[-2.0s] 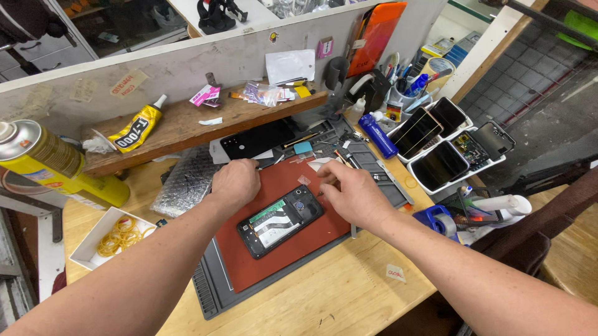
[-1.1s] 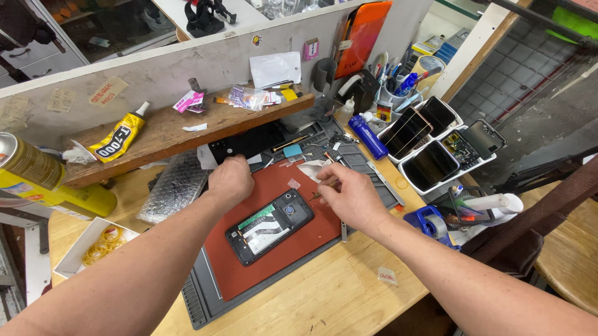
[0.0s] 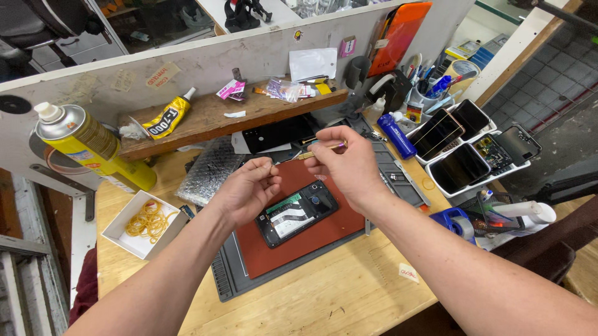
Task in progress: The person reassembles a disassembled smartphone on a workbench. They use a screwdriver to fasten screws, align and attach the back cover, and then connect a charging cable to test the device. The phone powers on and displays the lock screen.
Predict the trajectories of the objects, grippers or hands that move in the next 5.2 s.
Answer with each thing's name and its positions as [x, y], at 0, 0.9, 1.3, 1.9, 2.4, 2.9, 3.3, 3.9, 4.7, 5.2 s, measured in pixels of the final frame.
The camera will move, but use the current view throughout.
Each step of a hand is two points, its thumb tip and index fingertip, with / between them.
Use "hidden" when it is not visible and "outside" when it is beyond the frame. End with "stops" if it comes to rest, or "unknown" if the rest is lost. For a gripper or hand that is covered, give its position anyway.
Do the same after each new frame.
gold precision screwdriver: [318, 152] [318, 152] [321, 154] [332, 171] [352, 159] [343, 167] [359, 186] [350, 191] hidden hidden
left hand: [268, 164]/[268, 164] [274, 158]/[278, 153] [279, 159]/[282, 154] [295, 176]/[297, 171] [318, 170]/[319, 165] [308, 156]/[314, 161] [313, 222]/[288, 184] [312, 229]/[291, 195] stops
right hand: [314, 146]/[316, 138] [314, 145]/[315, 136] [320, 147]/[321, 137] [331, 166]/[331, 153] [350, 161]/[350, 144] [349, 161]/[351, 151] [355, 189]/[356, 175] [353, 195]/[350, 179] [333, 200]/[339, 193] [337, 197]/[342, 187]

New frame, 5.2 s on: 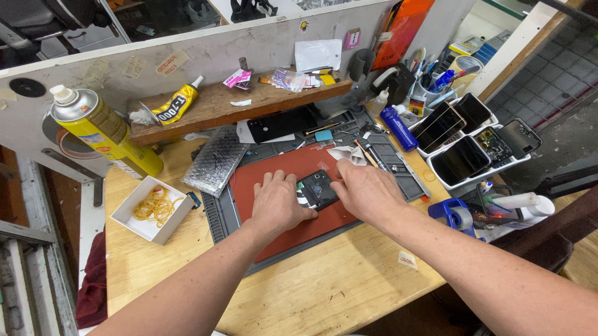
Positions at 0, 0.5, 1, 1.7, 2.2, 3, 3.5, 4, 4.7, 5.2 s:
gold precision screwdriver: hidden hidden hidden [346, 181] [361, 149] [372, 155] [378, 155] [376, 158] [391, 159] [343, 155]
crumpled white tissue: [347, 155] [347, 155] [347, 155] [347, 155] [352, 158] [377, 128] stops
left hand: [315, 220]/[295, 189] [314, 219]/[294, 190] [315, 219]/[296, 188] [319, 220]/[300, 189] [313, 221]/[293, 191] [305, 227]/[287, 191] [345, 174]/[346, 175] [369, 167]/[356, 174] [289, 142]/[283, 148] [286, 170]/[294, 181]
right hand: [339, 187]/[344, 178] [337, 186]/[339, 175] [335, 183]/[347, 176] [337, 188]/[345, 162] [354, 157]/[358, 150] [366, 167]/[376, 157] [370, 167]/[375, 160] [367, 166]/[371, 162] [383, 129]/[377, 140] [346, 146]/[357, 131]

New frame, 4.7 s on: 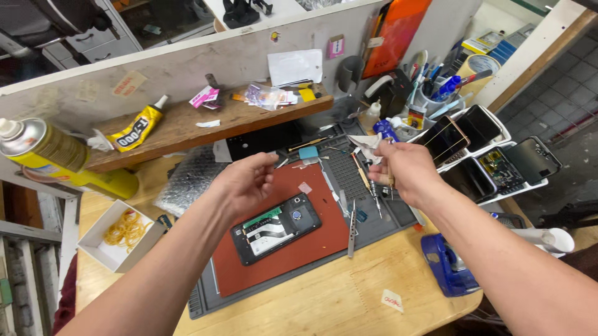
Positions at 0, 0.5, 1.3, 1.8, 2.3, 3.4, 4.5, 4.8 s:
gold precision screwdriver: [389, 175] [329, 176] [272, 197] [251, 193] [274, 156] [281, 178] [324, 171] [339, 177]
left hand: [275, 157]/[269, 163] [266, 191]/[274, 204] [247, 201]/[254, 218] [241, 199]/[247, 213] [233, 195]/[238, 202] [247, 191]/[252, 197] [271, 190]/[276, 200] [303, 241]/[284, 195]
right hand: [379, 142]/[373, 153] [330, 167]/[346, 149] [252, 209]/[256, 203] [243, 206]/[252, 198] [264, 159]/[269, 159] [282, 166]/[284, 151] [321, 168]/[328, 151] [340, 174]/[343, 154]

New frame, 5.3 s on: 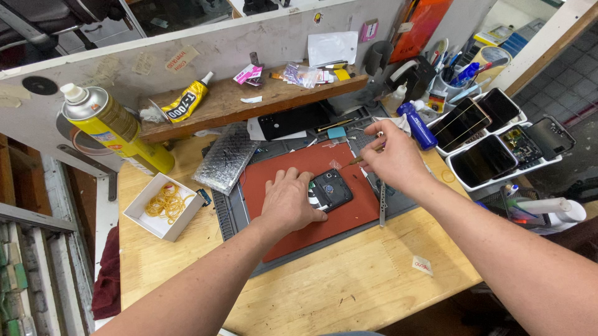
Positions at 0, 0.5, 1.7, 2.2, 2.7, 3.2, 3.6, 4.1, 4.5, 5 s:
gold precision screwdriver: [363, 157] [367, 157] [347, 157] [334, 160] [333, 158] [334, 157] [335, 156] [336, 155] [335, 159] [350, 154]
right hand: [364, 152]/[367, 134] [369, 153]/[373, 135] [347, 154]/[343, 138] [328, 155]/[332, 152] [331, 153]/[329, 148] [331, 154]/[331, 147] [335, 149]/[330, 146] [330, 153]/[331, 145] [329, 152]/[326, 138] [351, 147]/[350, 145]

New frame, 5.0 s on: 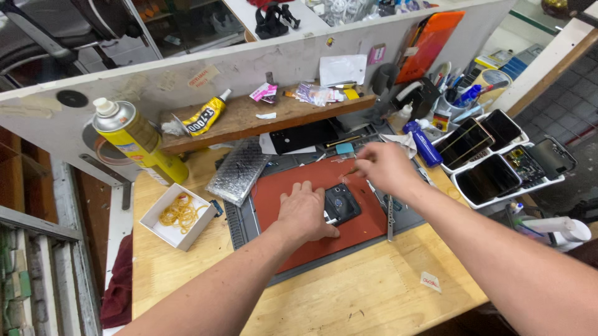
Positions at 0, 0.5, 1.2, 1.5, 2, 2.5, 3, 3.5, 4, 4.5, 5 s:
black smartphone: [327, 209] [306, 211] [280, 187] [286, 184] [289, 176] [298, 180] [305, 179] [317, 166] [323, 162] stops
gold precision screwdriver: [356, 169] [354, 193] hidden hidden hidden hidden hidden hidden hidden hidden hidden
left hand: [334, 238]/[319, 202] [319, 215]/[301, 205] [262, 166]/[297, 166] [268, 162]/[304, 165] [275, 154]/[304, 168] [286, 171]/[304, 163] [298, 166]/[298, 157] [324, 157]/[317, 143] [334, 155]/[327, 143] [335, 151]/[318, 138] [331, 136]/[326, 144]
right hand: [357, 162]/[356, 160] [358, 199]/[357, 195] [330, 188]/[321, 180] [327, 185]/[320, 176] [316, 183]/[314, 170] [289, 221]/[310, 165] [316, 184]/[318, 178] [317, 182]/[327, 177] [324, 182]/[335, 176] [324, 185]/[331, 171] [333, 202]/[336, 157]

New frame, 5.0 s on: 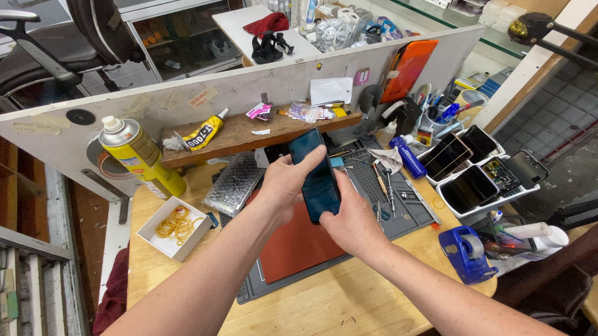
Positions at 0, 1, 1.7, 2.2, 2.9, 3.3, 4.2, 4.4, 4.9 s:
black smartphone: [315, 175] [313, 181] [322, 183] [317, 184] [334, 184] [428, 192] outside outside outside
left hand: [321, 150]/[317, 158] [323, 162]/[319, 166] [334, 161]/[322, 170] [329, 163]/[319, 168] [302, 149]/[351, 166] [406, 147]/[450, 186] outside outside outside
right hand: [325, 212]/[327, 169] [315, 218]/[321, 181] [326, 204]/[327, 185] [328, 194]/[319, 185] [363, 177]/[352, 204] [484, 198]/[458, 221] outside outside outside

